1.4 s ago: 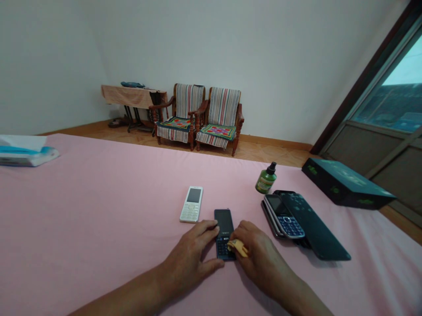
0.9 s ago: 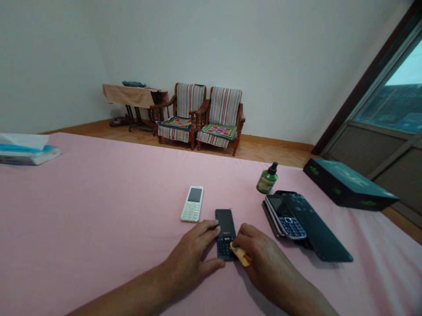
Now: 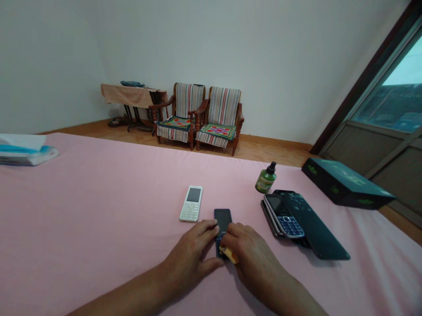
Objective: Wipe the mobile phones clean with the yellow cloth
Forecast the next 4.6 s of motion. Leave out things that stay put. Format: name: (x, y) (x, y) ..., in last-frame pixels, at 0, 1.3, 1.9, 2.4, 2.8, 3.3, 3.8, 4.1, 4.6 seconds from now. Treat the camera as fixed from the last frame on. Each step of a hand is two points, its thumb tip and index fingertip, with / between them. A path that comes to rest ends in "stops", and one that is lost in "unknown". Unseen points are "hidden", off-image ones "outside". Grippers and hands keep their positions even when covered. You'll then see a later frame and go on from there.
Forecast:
yellow cloth: (229, 255) (243, 243) (223, 251) (244, 246) (243, 251) (232, 256) (233, 256) (225, 259) (234, 247)
right hand: (233, 248)/(221, 252) (248, 248)/(235, 247) (227, 250)/(215, 251) (249, 247)/(236, 249) (246, 255)/(236, 258) (235, 255)/(229, 261) (236, 257)/(228, 260) (230, 261)/(219, 263) (238, 249)/(225, 249)

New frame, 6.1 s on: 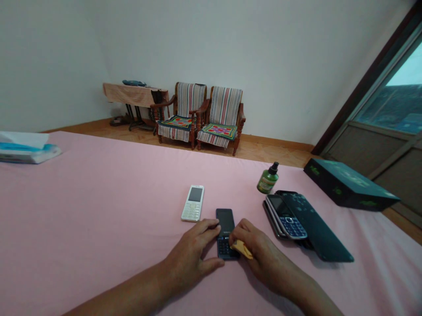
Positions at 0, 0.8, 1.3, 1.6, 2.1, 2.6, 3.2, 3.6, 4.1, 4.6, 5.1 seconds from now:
black keypad phone: (227, 233) (226, 225) (226, 225) (226, 225) (226, 225) (226, 225) (227, 232) stops
yellow cloth: (242, 248) (230, 252) (225, 250) (234, 246) (221, 245) (230, 250) (245, 240) (246, 251) (232, 253) (230, 254) (237, 254)
left hand: (220, 264)/(227, 228) (224, 245)/(223, 249) (225, 244)/(221, 247) (224, 242)/(219, 246) (226, 244)/(217, 247) (224, 243)/(218, 244) (219, 261)/(228, 236) stops
right hand: (245, 252)/(231, 251) (223, 265)/(220, 224) (225, 253)/(211, 239) (232, 251)/(227, 233) (224, 252)/(210, 229) (222, 252)/(218, 252) (237, 241)/(235, 247) (243, 251)/(241, 259) (232, 255)/(225, 259) (233, 255)/(225, 262) (237, 257)/(230, 262)

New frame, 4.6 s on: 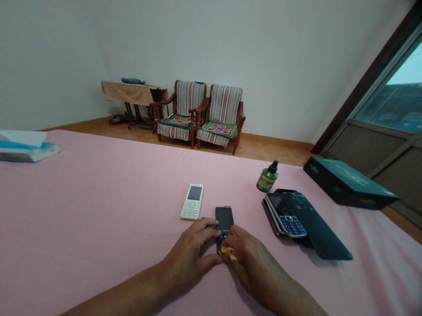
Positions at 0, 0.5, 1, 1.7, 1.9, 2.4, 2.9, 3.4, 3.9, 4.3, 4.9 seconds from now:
yellow cloth: (229, 253) (236, 253) (239, 257) (235, 255) (240, 247) (224, 250) (238, 248) (251, 237) (245, 248) (243, 217) (242, 230)
right hand: (232, 254)/(224, 260) (236, 255)/(230, 261) (238, 258)/(231, 266) (233, 256)/(228, 262) (240, 249)/(235, 256) (224, 251)/(218, 257) (236, 248)/(230, 256) (246, 238)/(242, 244) (241, 251)/(238, 253) (237, 215)/(235, 216) (235, 227)/(233, 232)

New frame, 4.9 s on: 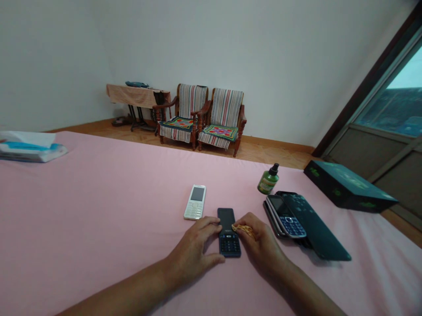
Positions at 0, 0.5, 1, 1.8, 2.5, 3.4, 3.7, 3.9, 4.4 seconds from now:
black keypad phone: (228, 233) (229, 233) (226, 232) (228, 230) (228, 234) (235, 239) (227, 230) (225, 223) (222, 223)
yellow cloth: (243, 230) (247, 269) (229, 237) (231, 259) (253, 238) (259, 233) (250, 238) (249, 238) (243, 205)
left hand: (222, 260)/(226, 230) (222, 261)/(226, 231) (223, 262)/(225, 226) (228, 260)/(230, 231) (221, 260)/(231, 233) (227, 272)/(238, 242) (224, 258)/(231, 244) (216, 244)/(225, 237) (210, 243)/(221, 237)
right hand: (237, 227)/(234, 232) (239, 260)/(237, 273) (227, 236)/(223, 246) (228, 255)/(228, 271) (235, 234)/(235, 239) (242, 228)/(243, 234) (233, 235)/(233, 241) (233, 234)/(233, 240) (236, 202)/(234, 202)

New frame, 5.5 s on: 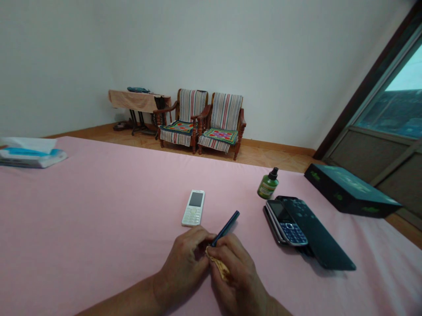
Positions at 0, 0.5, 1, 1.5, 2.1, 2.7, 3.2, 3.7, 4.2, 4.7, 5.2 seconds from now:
yellow cloth: (220, 265) (244, 223) (250, 220) (251, 224) (252, 230) (256, 218) (247, 224) (226, 258) (239, 236) (244, 226) (242, 228)
left hand: (214, 252)/(221, 249) (211, 250)/(219, 247) (211, 249)/(217, 248) (211, 243)/(214, 242) (213, 234)/(214, 224) (215, 256)/(223, 247) (214, 252)/(219, 254) (214, 251)/(214, 261) (214, 250)/(213, 258) (212, 248)/(211, 253) (213, 248)/(211, 252)
right hand: (218, 260)/(206, 253) (239, 216)/(235, 218) (242, 212)/(236, 217) (241, 223)/(235, 230) (242, 214)/(239, 216) (248, 212)/(244, 211) (245, 221)/(236, 217) (222, 254)/(210, 247) (236, 234)/(226, 228) (240, 226)/(231, 221) (237, 230)/(228, 224)

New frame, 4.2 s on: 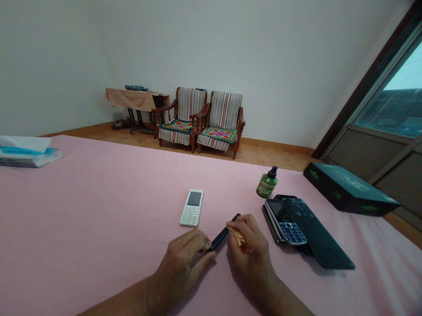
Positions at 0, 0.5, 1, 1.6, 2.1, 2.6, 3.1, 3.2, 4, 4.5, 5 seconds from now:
black keypad phone: (224, 234) (223, 232) (222, 231) (224, 229) (214, 231) (215, 234) (223, 245) (223, 246) (224, 245) (223, 243) (222, 242)
yellow cloth: (238, 236) (243, 226) (240, 228) (232, 244) (241, 241) (216, 245) (243, 234) (241, 236) (230, 230) (228, 224) (226, 223)
left hand: (212, 250)/(211, 259) (210, 249)/(209, 254) (211, 249)/(209, 252) (211, 250)/(214, 250) (204, 239)/(215, 227) (209, 247)/(212, 228) (220, 266)/(226, 272) (221, 269)/(225, 277) (218, 271)/(222, 283) (217, 269)/(221, 278) (218, 267)/(222, 276)
right hand: (234, 233)/(224, 228) (239, 226)/(230, 221) (236, 229)/(226, 224) (227, 242)/(220, 241) (237, 237)/(228, 232) (225, 259)/(212, 243) (238, 234)/(230, 232) (236, 235)/(230, 236) (233, 229)/(224, 232) (231, 227)/(224, 230) (231, 224)/(223, 229)

